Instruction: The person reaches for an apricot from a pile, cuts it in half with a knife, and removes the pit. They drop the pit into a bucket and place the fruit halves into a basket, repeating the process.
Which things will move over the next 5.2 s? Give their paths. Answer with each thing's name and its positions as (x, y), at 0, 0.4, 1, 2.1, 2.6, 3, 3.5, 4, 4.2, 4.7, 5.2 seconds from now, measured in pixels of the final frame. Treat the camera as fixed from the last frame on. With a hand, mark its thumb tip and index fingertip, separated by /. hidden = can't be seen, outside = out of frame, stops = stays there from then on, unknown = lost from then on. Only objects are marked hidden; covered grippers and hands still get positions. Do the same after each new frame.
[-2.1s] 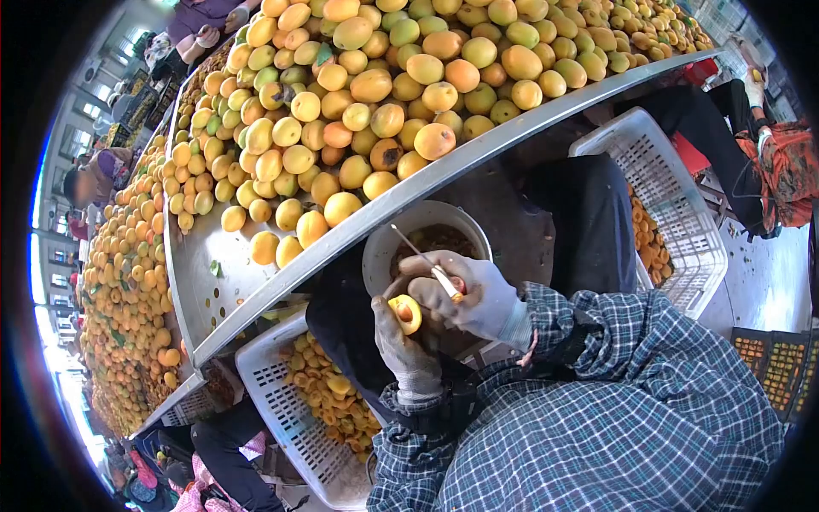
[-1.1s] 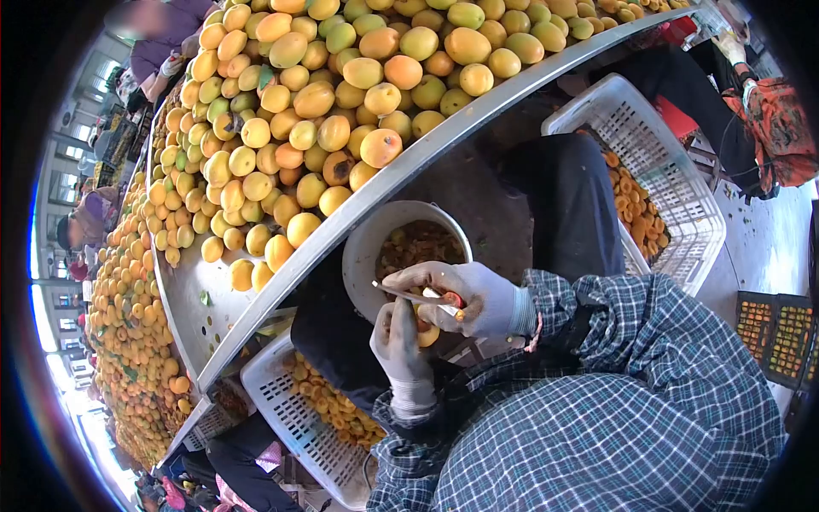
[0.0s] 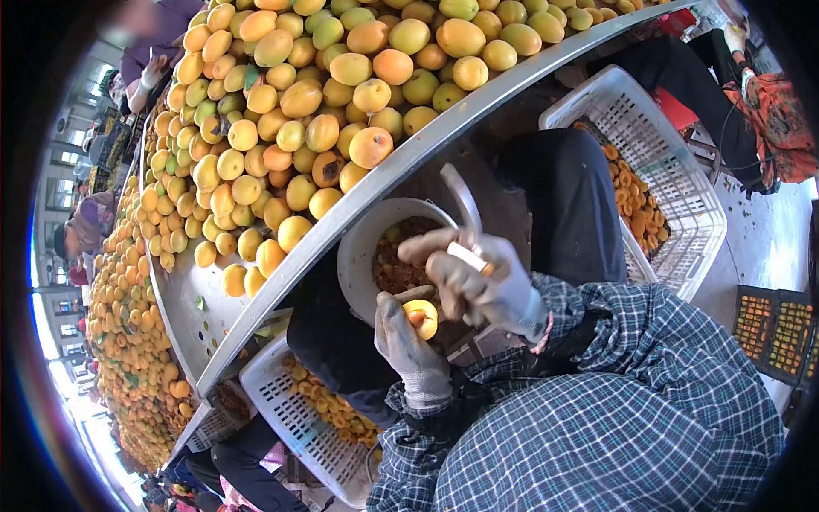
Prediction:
curved knife with red handle: (475, 243) (496, 212) (478, 204) (446, 233) (417, 261) (413, 326) (431, 288) (421, 294) stops
orange apricot half: (420, 319) (440, 323) (456, 330) (424, 320) (404, 314) hidden hidden hidden hidden hidden hidden
left hand: (385, 302)/(406, 293) (407, 300)/(431, 300) (424, 294)/(467, 289) (401, 299)/(412, 284) (371, 301)/(392, 284) (365, 305)/(393, 294) (258, 394)/(255, 389) (196, 255)/(162, 231) (226, 197)/(197, 159) (199, 233)/(193, 214) (203, 219)/(196, 225)
right hand: (441, 268)/(415, 256) (446, 215)/(403, 214) (448, 212)/(415, 231) (411, 237)/(378, 257) (392, 283)/(384, 272) (412, 330)/(414, 311) (423, 303)/(423, 280) (427, 302)/(418, 286) (427, 298)/(419, 281) (425, 302)/(418, 282) (421, 303)/(417, 283)

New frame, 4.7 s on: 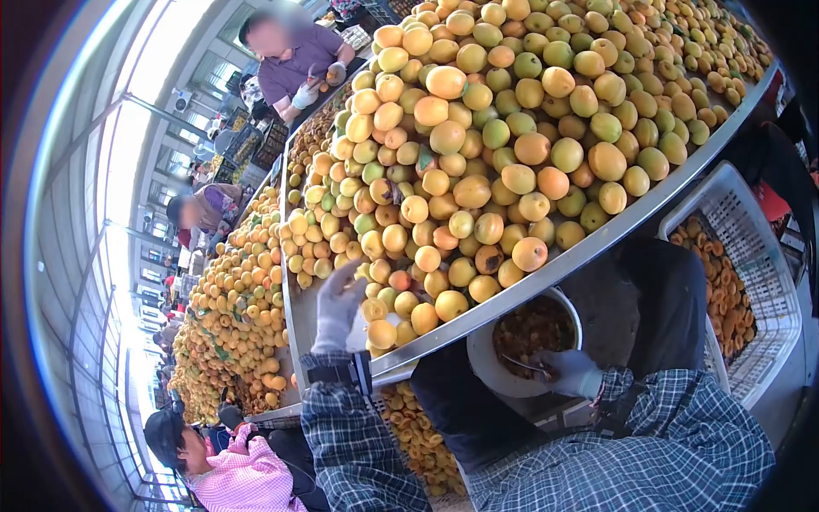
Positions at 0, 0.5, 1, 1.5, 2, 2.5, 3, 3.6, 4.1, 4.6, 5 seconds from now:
curved knife with red handle: (537, 370) (536, 370) (538, 374) (547, 366) (571, 378) (597, 369) (562, 387) (565, 390) (573, 341) (595, 371) (580, 395)
yellow-green apricot: hidden hidden hidden (490, 346) (536, 373) (545, 367) (547, 392) (556, 398) (570, 389) (556, 380) (559, 383)
left hand: (365, 280)/(359, 262) (364, 265)/(354, 267) (398, 288)/(379, 283) (479, 362)/(483, 327) (542, 393)/(524, 352) (537, 374)/(543, 353) (559, 410)/(553, 368) (560, 414)/(565, 381) (575, 405)/(576, 367) (564, 398)/(556, 356) (566, 402)/(557, 358)
right hand: (539, 376)/(537, 359) (536, 377)/(536, 359) (539, 380)/(536, 362) (540, 376)/(533, 343) (562, 385)/(555, 349) (559, 388)/(546, 359) (566, 406)/(559, 376) (579, 417)/(578, 414) (584, 355)/(592, 340) (583, 400)/(579, 396) (575, 420)/(572, 408)

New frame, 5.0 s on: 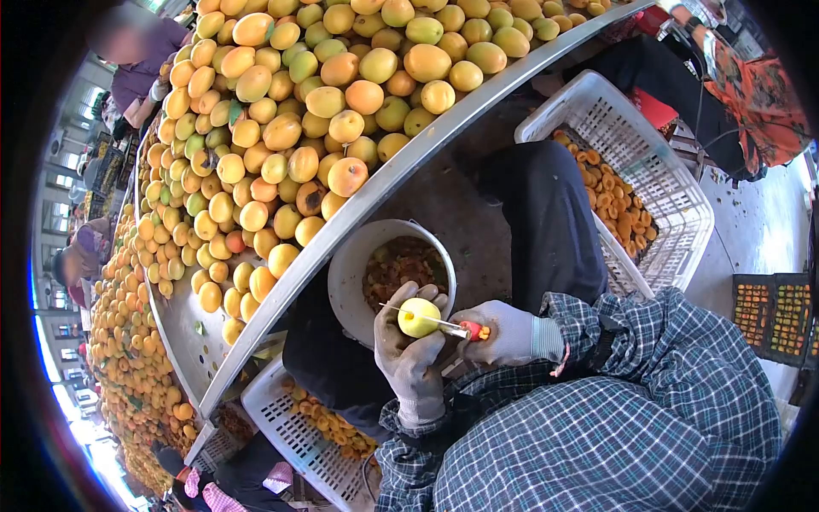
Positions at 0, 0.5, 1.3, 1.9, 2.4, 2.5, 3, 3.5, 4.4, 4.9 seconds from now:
curved knife with red handle: (458, 328) (462, 334) (457, 339) (457, 333) (458, 327) (456, 325) (452, 320) (450, 315) (447, 316) (442, 315)
yellow-green apricot: (418, 317) (421, 324) (432, 330) (431, 322) (429, 318) (429, 318) (426, 313) (426, 311) (422, 311) (418, 310)
left hand: (434, 338)/(408, 288) (442, 338)/(414, 298) (455, 345)/(428, 301) (455, 331)/(432, 299) (456, 322)/(426, 299) (453, 323)/(414, 302) (448, 315)/(408, 296) (446, 314)/(405, 296) (438, 311)/(400, 296) (437, 314)/(407, 302)
right hand: (462, 358)/(455, 345) (467, 354)/(463, 342) (446, 360)/(435, 329) (448, 352)/(435, 327) (452, 344)/(437, 322) (457, 343)/(442, 324) (449, 346)/(432, 329) (445, 344)/(433, 331) (443, 345)/(435, 332) (441, 344)/(432, 341)

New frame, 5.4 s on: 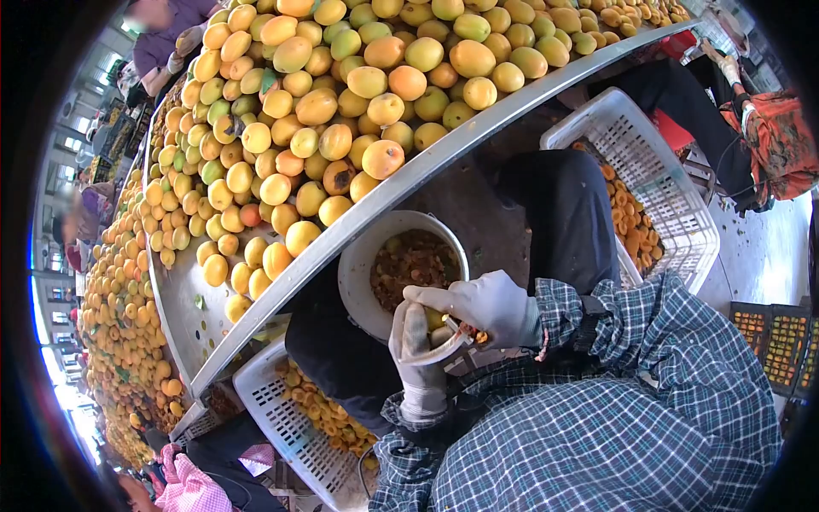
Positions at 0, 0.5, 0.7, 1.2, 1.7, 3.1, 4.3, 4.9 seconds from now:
curved knife with red handle: (458, 338) (425, 307) (431, 289) (408, 318) (418, 273) (444, 288) (451, 301) (446, 331)
yellow-green apricot: (436, 326) (407, 310) (406, 312) (402, 316) (400, 320) (419, 329) (421, 341) (415, 332)
left hand: (410, 306)/(428, 297) (387, 311)/(407, 308) (394, 301)/(408, 300) (377, 309)/(390, 298) (373, 306)/(386, 295) (388, 322)/(392, 290) (380, 329)/(411, 321) (390, 321)/(410, 305)
right hand: (444, 342)/(417, 291) (403, 327)/(406, 299) (409, 302)/(413, 294) (398, 325)/(404, 301) (398, 264)/(392, 273) (413, 307)/(406, 318) (420, 325)/(402, 293) (422, 344)/(401, 310)

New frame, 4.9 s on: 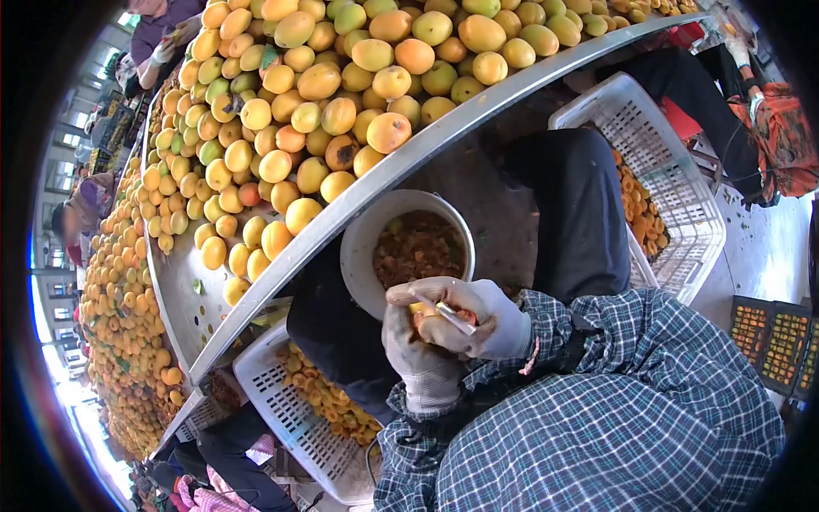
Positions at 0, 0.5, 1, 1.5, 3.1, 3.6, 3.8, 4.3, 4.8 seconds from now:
curved knife with red handle: (454, 314) (492, 229) (499, 240) (486, 209) (381, 241) (341, 238) (358, 235) (390, 222) (398, 215)
yellow-green apricot: (421, 315) (424, 314) (432, 319) (433, 327) (394, 316) (372, 325) (377, 332) (409, 326) (408, 319)
left hand: (395, 302)/(416, 286) (396, 296)/(419, 279) (385, 296)/(430, 282) (395, 289)/(440, 297) (355, 301)/(379, 292) (358, 305)/(352, 286) (381, 312)/(348, 296) (429, 319)/(388, 277) (382, 292)/(398, 286)
right hand: (429, 327)/(407, 291) (442, 258)/(419, 234) (430, 254)/(395, 245) (453, 201)/(419, 218) (371, 212)/(372, 231) (310, 233)/(300, 247) (331, 230)/(311, 249) (362, 228)/(350, 253) (371, 215)/(355, 238)

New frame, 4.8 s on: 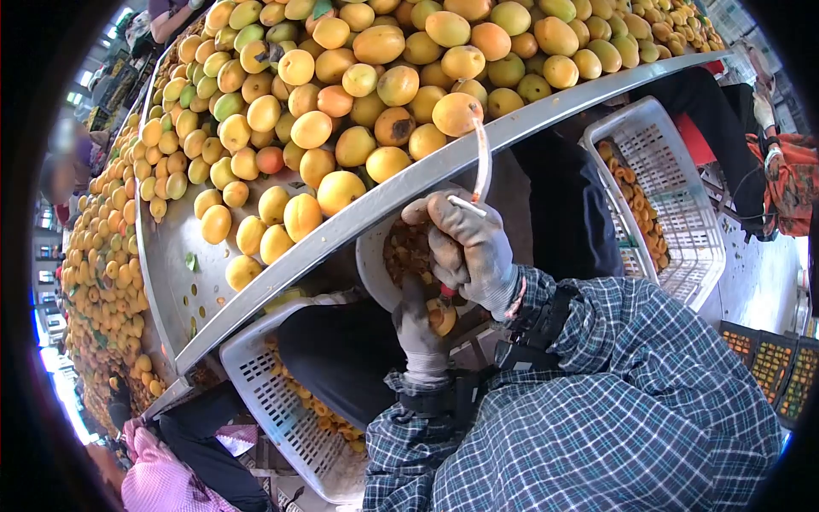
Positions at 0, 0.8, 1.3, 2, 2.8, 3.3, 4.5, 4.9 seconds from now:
curved knife with red handle: (473, 205) (499, 218) (473, 250) (492, 234) (480, 231) (497, 214) (462, 261) (494, 213)
yellow-green apricot: (440, 317) (433, 299) (451, 296) (473, 292) (462, 281) (450, 308) hidden (444, 307)
left hand: (416, 286)/(430, 281) (417, 275)/(422, 260) (426, 267)/(412, 258) (456, 280)/(467, 266) (456, 275)/(443, 258) (430, 271)/(452, 267) (408, 283)/(427, 269) (440, 284)/(443, 263)
right hand: (443, 201)/(416, 224) (452, 208)/(424, 219) (439, 243)/(421, 239) (478, 209)/(432, 208) (469, 208)/(431, 209) (462, 217)/(455, 258) (425, 275)/(433, 292) (470, 193)/(474, 246)

